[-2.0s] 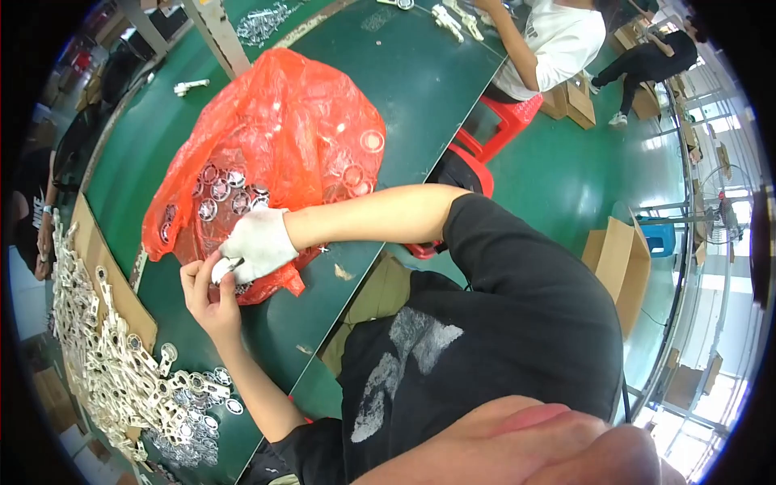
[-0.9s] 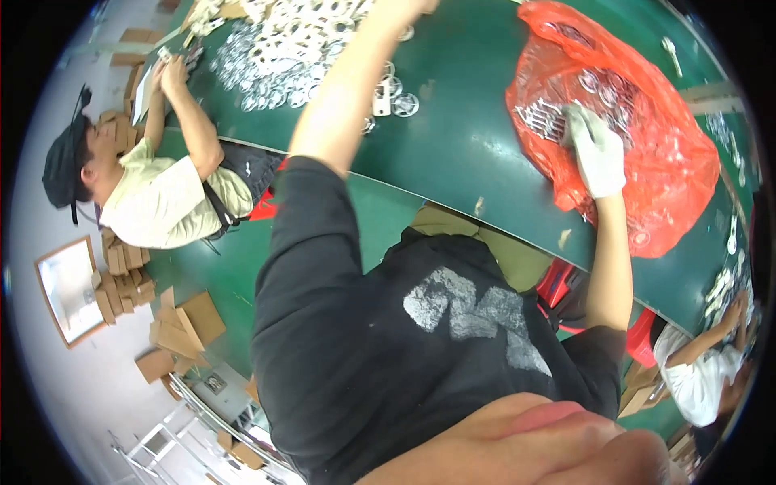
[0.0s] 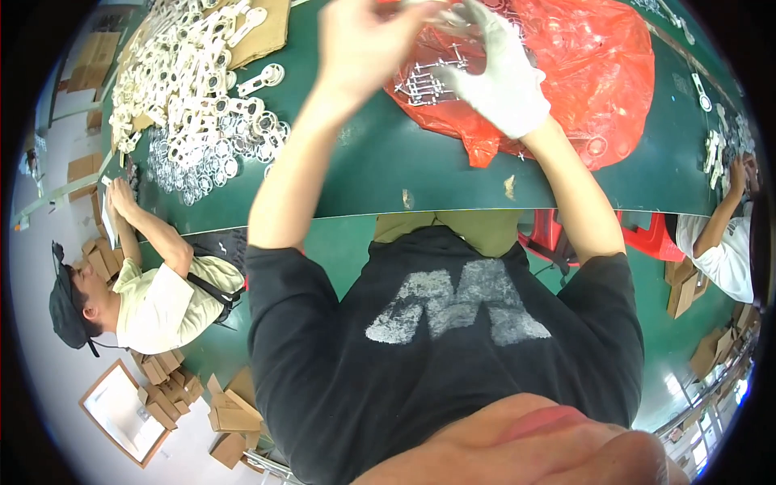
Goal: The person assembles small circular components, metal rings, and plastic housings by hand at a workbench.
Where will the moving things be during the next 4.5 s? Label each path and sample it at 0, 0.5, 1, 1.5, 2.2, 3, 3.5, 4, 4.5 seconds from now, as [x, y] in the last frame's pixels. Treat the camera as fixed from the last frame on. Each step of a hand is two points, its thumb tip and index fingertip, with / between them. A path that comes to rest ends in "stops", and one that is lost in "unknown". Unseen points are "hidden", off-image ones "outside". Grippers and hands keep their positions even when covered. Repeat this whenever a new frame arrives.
red plastic bag of grilles: [540, 73] [513, 80] [534, 75] [537, 81] [516, 53] stops
cream plastic fan housing: [446, 15] [624, 68] [687, 119] [674, 90] [457, 40] [456, 72] [450, 64] [432, 42] hidden
round chrome grille: hidden hidden hidden [369, 35] [360, 35] [430, 65] [440, 65] [407, 24] hidden
left hand: [431, 8]/outside [564, 67]/[560, 40] [598, 130]/[609, 94] [501, 59]/[493, 41] [371, 44]/[354, 19] [426, 76]/[427, 66] [438, 78]/[442, 35] [407, 6]/[416, 20] [283, 81]/[264, 69]
right hand: [443, 57]/[459, 8] [607, 66]/[620, 70] [675, 98]/[673, 90] [659, 80]/[656, 80] [447, 53]/[458, 34] [442, 82]/[449, 67] [429, 79]/[438, 79] [445, 74]/[443, 58] [434, 69]/[427, 54]

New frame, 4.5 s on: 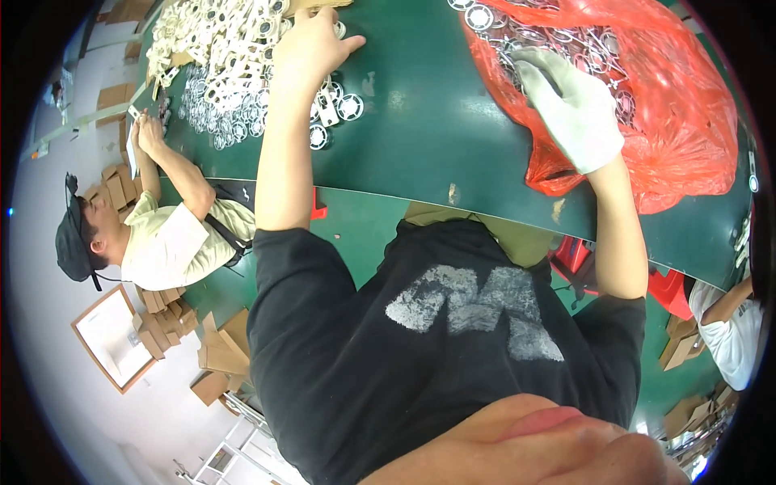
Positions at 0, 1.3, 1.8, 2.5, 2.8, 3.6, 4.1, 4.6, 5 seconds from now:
cream plastic fan housing: [325, 28] [544, 47] [532, 68] [538, 72] [548, 74] hidden hidden hidden hidden
cream plastic fan housing: hidden [311, 50] [311, 50] [311, 50] [311, 50] [307, 40] [305, 34] [549, 49] [540, 57]
round chrome grille: [480, 17] [496, 39] [508, 53] [517, 58] [532, 76] hidden hidden hidden hidden
left hand: [351, 35]/[332, 19] [516, 54]/[503, 16] [514, 81]/[524, 26] [520, 85]/[533, 39] [549, 117]/[573, 88] outside [328, 46]/[305, 31] [499, 32]/outside [479, 4]/outside
right hand: [523, 72]/[518, 53] [544, 60]/[560, 40] [525, 82]/[537, 54] [537, 84]/[541, 59] [514, 99]/[509, 72] [521, 72]/[526, 43] [517, 77]/[521, 52] [543, 58]/[556, 36] [534, 66]/[545, 44]

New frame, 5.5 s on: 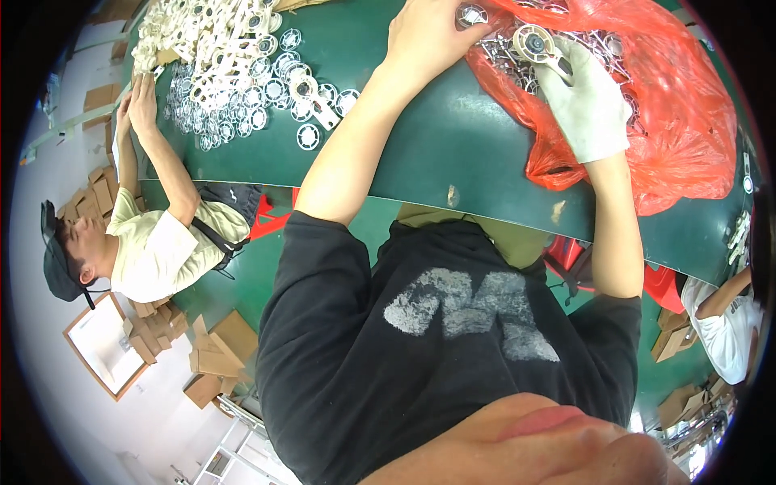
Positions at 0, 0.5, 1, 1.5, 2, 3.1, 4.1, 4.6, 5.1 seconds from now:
cream plastic fan housing: [546, 53] [542, 69] [546, 74] [546, 73] [551, 74] hidden hidden hidden hidden
cream plastic fan housing: hidden hidden hidden hidden hidden hidden [602, 38] [557, 69] [546, 86]
round chrome grille: [472, 16] [523, 47] [524, 61] [522, 58] [535, 81] hidden hidden hidden hidden
round chrome grille: hidden hidden hidden hidden hidden hidden [530, 22] [536, 56] [531, 72]
left hand: [489, 22]/outside [526, 57]/[538, 34] [527, 83]/[525, 38] [535, 88]/[535, 37] [541, 122]/[561, 63] [272, 7]/[245, 8] [540, 38]/[513, 4] [523, 79]/[549, 34] [537, 96]/[551, 56]
right hand: [539, 61]/[552, 41] [533, 71]/[539, 47] [528, 80]/[537, 50] [531, 82]/[539, 52] [518, 103]/[508, 79] [522, 87]/[522, 50] [589, 46]/[590, 35] [548, 74]/[556, 59] [524, 89]/[535, 74]

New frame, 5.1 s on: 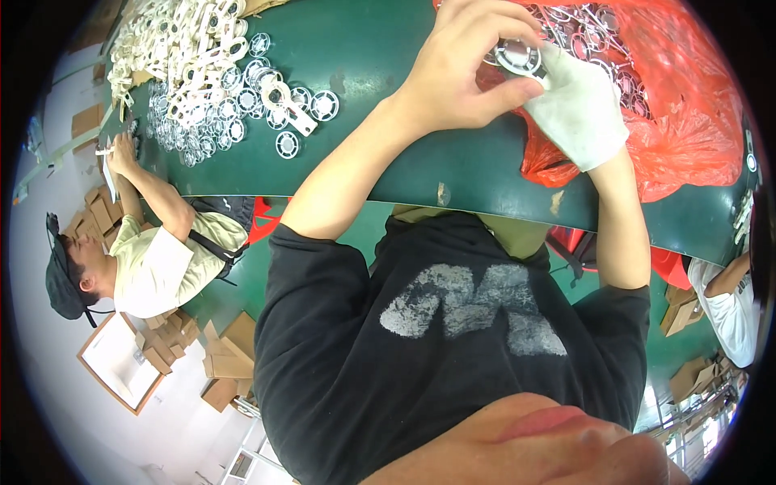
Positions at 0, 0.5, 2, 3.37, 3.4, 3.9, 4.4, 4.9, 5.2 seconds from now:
cream plastic fan housing: hidden hidden hidden hidden hidden [588, 20] [552, 36] [546, 55] [537, 70]
round chrome grille: [517, 55] [508, 41] [510, 61] hidden hidden hidden hidden hidden hidden
round chrome grille: hidden hidden hidden hidden hidden hidden [492, 8] [534, 35] [542, 56]
left hand: [526, 81]/[539, 36] [510, 61]/[527, 6] [537, 76]/[552, 51] [244, 13]/[235, 9] [247, 4]/[236, 7] [493, 4]/outside [479, 12]/outside [512, 53]/[531, 5] [511, 55]/[521, 27]
right hand: [511, 72]/[523, 54] [516, 67]/[524, 43] [490, 88]/[495, 73] [495, 75]/[492, 47] [494, 75]/[491, 42] [561, 20]/outside [540, 45]/[550, 29] [526, 55]/[538, 45] [514, 70]/[526, 67]

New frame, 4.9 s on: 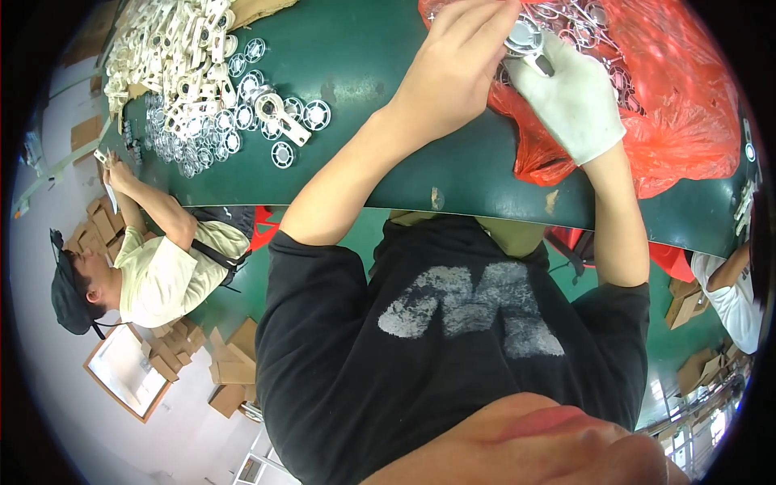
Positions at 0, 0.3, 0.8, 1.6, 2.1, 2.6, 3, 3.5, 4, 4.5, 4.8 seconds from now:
cream plastic fan housing: [536, 55] [528, 70] [527, 63] [535, 61] [535, 62] [531, 59] [514, 61] [479, 4] hidden hidden hidden
cream plastic fan housing: hidden hidden hidden hidden hidden hidden hidden hidden hidden [235, 29] [312, 15]
round chrome grille: [521, 35] [530, 56] [500, 42] [513, 43] [511, 44] [516, 58] hidden hidden hidden hidden hidden
left hand: [500, 55]/[517, 4] [499, 57]/[508, 29] [505, 69]/[511, 12] [505, 68]/[523, 20] [502, 63]/[521, 17] [499, 84]/[537, 3] [514, 78]/[534, 56] outside outside [211, 1]/[204, 1] outside
right hand: [516, 55]/[528, 44] [504, 72]/[517, 67] [516, 78]/[521, 52] [516, 64]/[526, 45] [515, 68]/[526, 47] [512, 80]/[493, 78] [492, 77]/[495, 58] [487, 71]/[476, 67] [502, 68]/[486, 68] [492, 72]/[475, 62] [480, 72]/[466, 69]

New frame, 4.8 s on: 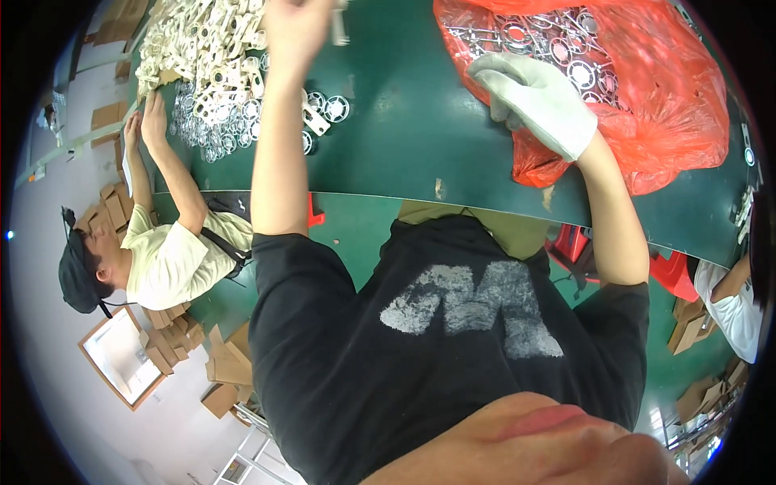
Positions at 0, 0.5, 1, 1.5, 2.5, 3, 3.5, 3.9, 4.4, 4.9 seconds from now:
cream plastic fan housing: hidden [481, 16] [563, 30] [575, 33] [542, 51] [541, 54] [530, 57] [526, 50] hidden hidden
cream plastic fan housing: [338, 22] [442, 54] [427, 36] [427, 36] [427, 36] [427, 36] [427, 36] [427, 36] [427, 36] [424, 61]
round chrome grille: hidden hidden hidden hidden [526, 31] [517, 36] [517, 62] [509, 58] hidden hidden
left hand: outside [473, 22]/outside [519, 39]/[552, 14] [508, 31]/[509, 9] [513, 48]/[542, 39] [517, 63]/[529, 7] [511, 74]/[544, 30] [527, 72]/[538, 32] outside [424, 35]/[412, 25]
right hand: [481, 73]/[471, 73] [519, 34]/[477, 40] [588, 24]/outside [594, 14]/[586, 27] [527, 57]/[546, 89] [535, 71]/[549, 97] [522, 58]/[530, 91] [510, 68]/[509, 50] [504, 54]/[506, 39] [512, 53]/[512, 33]

